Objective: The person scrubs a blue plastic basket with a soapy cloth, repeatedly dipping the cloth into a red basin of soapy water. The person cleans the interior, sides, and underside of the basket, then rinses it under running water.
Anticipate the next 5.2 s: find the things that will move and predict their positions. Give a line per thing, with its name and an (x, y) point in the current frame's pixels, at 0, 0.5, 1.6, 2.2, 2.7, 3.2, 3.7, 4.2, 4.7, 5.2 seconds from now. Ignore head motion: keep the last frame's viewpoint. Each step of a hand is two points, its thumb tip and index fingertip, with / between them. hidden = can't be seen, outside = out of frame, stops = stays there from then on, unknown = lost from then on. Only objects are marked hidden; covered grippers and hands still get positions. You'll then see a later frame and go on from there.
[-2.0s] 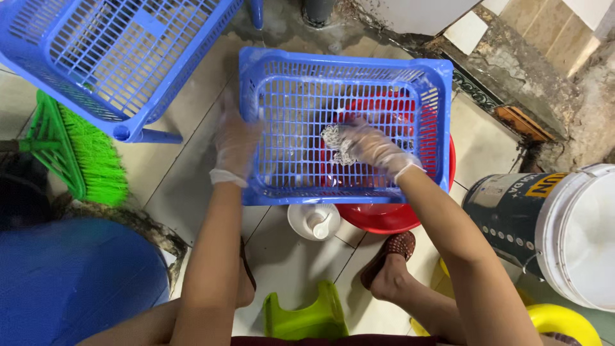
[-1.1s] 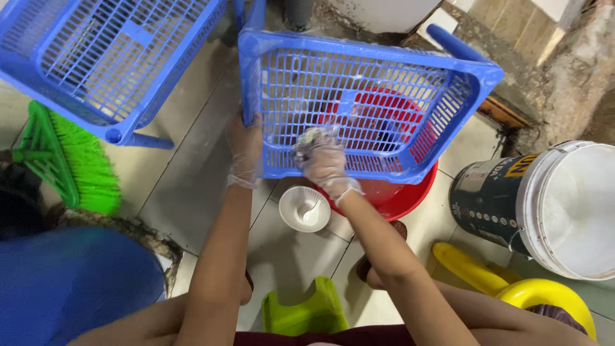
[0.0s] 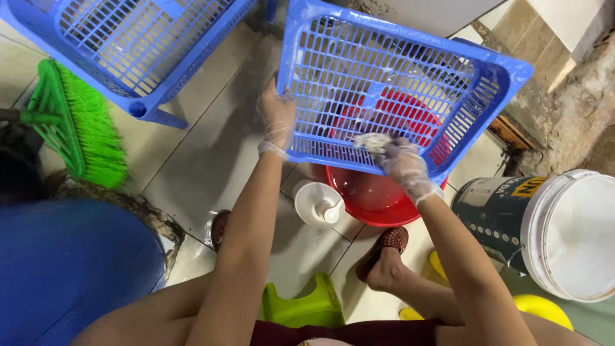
blue plastic basket with legs: (389, 94) (390, 94) (388, 103) (376, 96) (381, 98) (395, 97) (394, 97) (391, 95) (392, 103) (393, 100)
white-grey mesh scrubbing cloth: (377, 146) (308, 135) (401, 159) (407, 157) (340, 147) (322, 131) (386, 150) (353, 140) (406, 166) (367, 145)
left hand: (287, 87)/(283, 68) (287, 88)/(282, 70) (291, 84)/(282, 79) (285, 82)/(276, 73) (290, 79)/(285, 74) (292, 76)/(287, 71) (298, 75)/(291, 80) (298, 78)/(294, 77) (300, 77)/(295, 73) (304, 76)/(305, 70)
right hand: (372, 154)/(378, 151) (308, 139)/(303, 130) (400, 161)/(395, 155) (398, 157)/(402, 156) (346, 167)/(333, 148) (320, 158)/(306, 130) (378, 150)/(379, 149) (355, 144)/(357, 144) (406, 160)/(412, 169) (364, 147)/(368, 149)

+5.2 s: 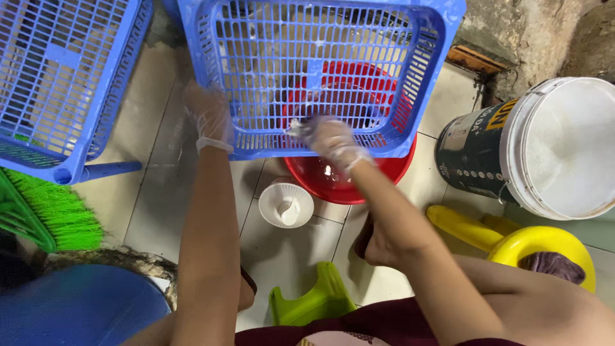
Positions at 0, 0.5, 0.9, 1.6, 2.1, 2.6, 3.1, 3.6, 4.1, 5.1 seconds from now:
white-grey mesh scrubbing cloth: (307, 129) (353, 130) (381, 106) (349, 124) (401, 50) (365, 122) (392, 80) (360, 127) (379, 28) (366, 30)
left hand: (214, 84)/(213, 78) (213, 86)/(209, 75) (214, 80)/(209, 72) (211, 79)/(202, 69) (209, 73)/(204, 68) (208, 79)/(203, 74) (210, 78)/(206, 73) (211, 83)/(205, 75) (218, 85)/(209, 89) (222, 93)/(211, 89)
right hand: (303, 133)/(310, 132) (344, 126)/(370, 125) (379, 105)/(380, 107) (349, 121)/(354, 127) (395, 74)/(395, 56) (342, 138)/(346, 139) (390, 89)/(392, 78) (354, 128)/(359, 133) (379, 17)/(398, 3) (351, 34)/(381, 10)

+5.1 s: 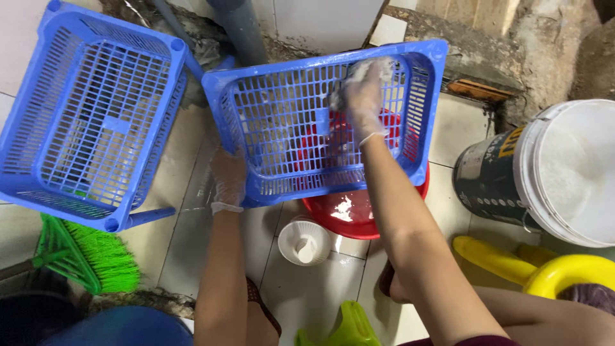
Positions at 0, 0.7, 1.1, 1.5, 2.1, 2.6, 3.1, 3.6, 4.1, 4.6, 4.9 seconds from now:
blue plastic basket with legs: (325, 121) (336, 125) (340, 125) (338, 120) (344, 131) (342, 132) (331, 171) (323, 149) (288, 128) (296, 128) (290, 122)
white-grey mesh scrubbing cloth: (363, 77) (382, 85) (263, 93) (274, 148) (210, 103) (329, 102) (340, 211) (332, 189) (353, 181) (338, 194) (326, 202)
left hand: (239, 145)/(230, 143) (242, 146)/(237, 146) (241, 146)/(236, 140) (241, 143)/(228, 130) (243, 151)/(236, 137) (240, 151)/(227, 141) (172, 165)/(198, 145) (216, 187)/(210, 175) (174, 182)/(173, 169) (202, 200)/(196, 190) (219, 179)/(207, 171)
right hand: (350, 82)/(375, 59) (371, 83)/(390, 59) (252, 97)/(252, 79) (267, 170)/(256, 164) (216, 114)/(207, 103) (336, 118)/(331, 96) (348, 206)/(347, 201) (342, 192)/(331, 181) (366, 161)/(371, 150) (332, 195)/(332, 179) (326, 201)/(316, 191)

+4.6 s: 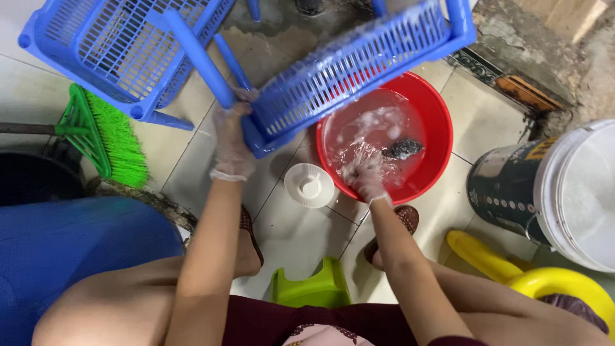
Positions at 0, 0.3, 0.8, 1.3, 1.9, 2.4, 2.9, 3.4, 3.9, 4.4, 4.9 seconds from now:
blue plastic basket with legs: (354, 72) (345, 71) (319, 57) (319, 57) (332, 37) (337, 31) (344, 47) (353, 62) (355, 66) (356, 62) (358, 57)
white-grey mesh scrubbing cloth: (359, 163) (354, 157) (320, 151) (341, 147) (246, 63) (219, 28) (288, 82) (303, 113) (333, 50) (320, 107) (315, 104)
left hand: (247, 109)/(245, 98) (263, 100)/(253, 91) (304, 145)/(284, 125) (302, 147)/(285, 127) (232, 92)/(241, 77) (240, 84)/(255, 78) (261, 79)/(267, 82) (269, 88)/(281, 90) (274, 87)/(284, 88) (280, 84)/(283, 84) (277, 81)/(279, 82)
right hand: (354, 162)/(358, 147) (355, 156)/(348, 145) (324, 141)/(310, 138) (350, 133)/(336, 132) (243, 69)/(244, 60) (226, 36)/(222, 21) (296, 75)/(287, 62) (317, 133)/(302, 123) (323, 54)/(323, 48) (316, 125)/(306, 116) (317, 117)/(311, 104)

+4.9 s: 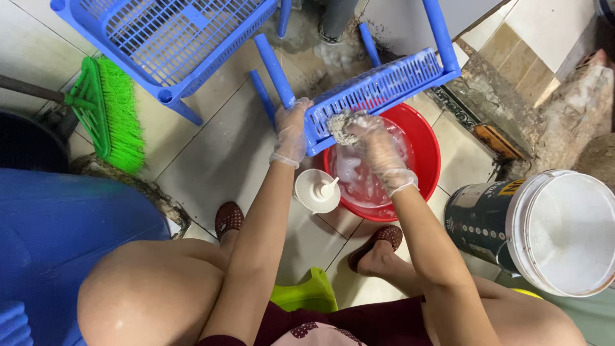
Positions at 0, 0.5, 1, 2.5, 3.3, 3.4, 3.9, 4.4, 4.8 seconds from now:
blue plastic basket with legs: (377, 94) (372, 95) (372, 93) (370, 105) (362, 108) (357, 108) (361, 98) (372, 107) (369, 104)
white-grey mesh scrubbing cloth: (346, 127) (361, 121) (310, 145) (322, 113) (331, 107) (376, 89) (293, 135) (259, 92) (329, 125)
left hand: (306, 102)/(306, 103) (306, 100)/(304, 101) (304, 100)/(302, 102) (297, 111)/(292, 113) (291, 110)/(283, 111) (292, 111)/(284, 113) (263, 105)/(279, 99) (273, 122)/(292, 112) (260, 118)/(289, 107)
right hand: (346, 138)/(342, 127) (371, 136)/(363, 127) (312, 160)/(303, 151) (327, 131)/(318, 117) (336, 115)/(332, 107) (380, 92)/(378, 83) (306, 147)/(297, 128) (274, 106)/(264, 87) (332, 116)/(330, 97)

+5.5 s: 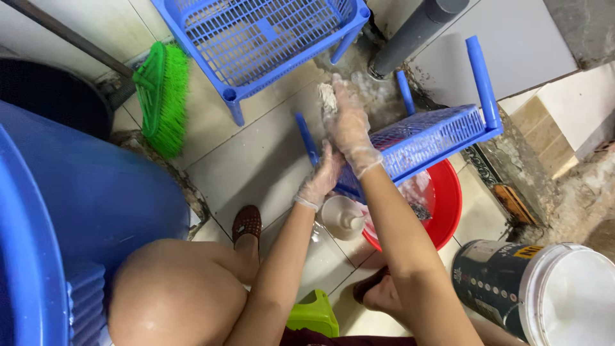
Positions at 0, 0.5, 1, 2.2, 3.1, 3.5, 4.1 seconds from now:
blue plastic basket with legs: (411, 146) (407, 145) (406, 136) (385, 135) (374, 134) (385, 146) (405, 162)
white-grey mesh scrubbing cloth: (330, 101) (328, 115) (387, 109) (391, 128) (416, 136) (427, 157) (439, 177)
left hand: (326, 142)/(350, 147) (318, 127)/(346, 124) (340, 115)/(345, 107) (311, 104)/(306, 92) (293, 82)/(292, 76) (311, 75)/(302, 65) (391, 171)/(426, 139)
right hand: (327, 118)/(336, 82) (327, 126)/(329, 98) (396, 93)/(391, 88) (398, 134)/(406, 125) (418, 163)/(408, 148) (426, 189)/(416, 171) (441, 201)/(440, 189)

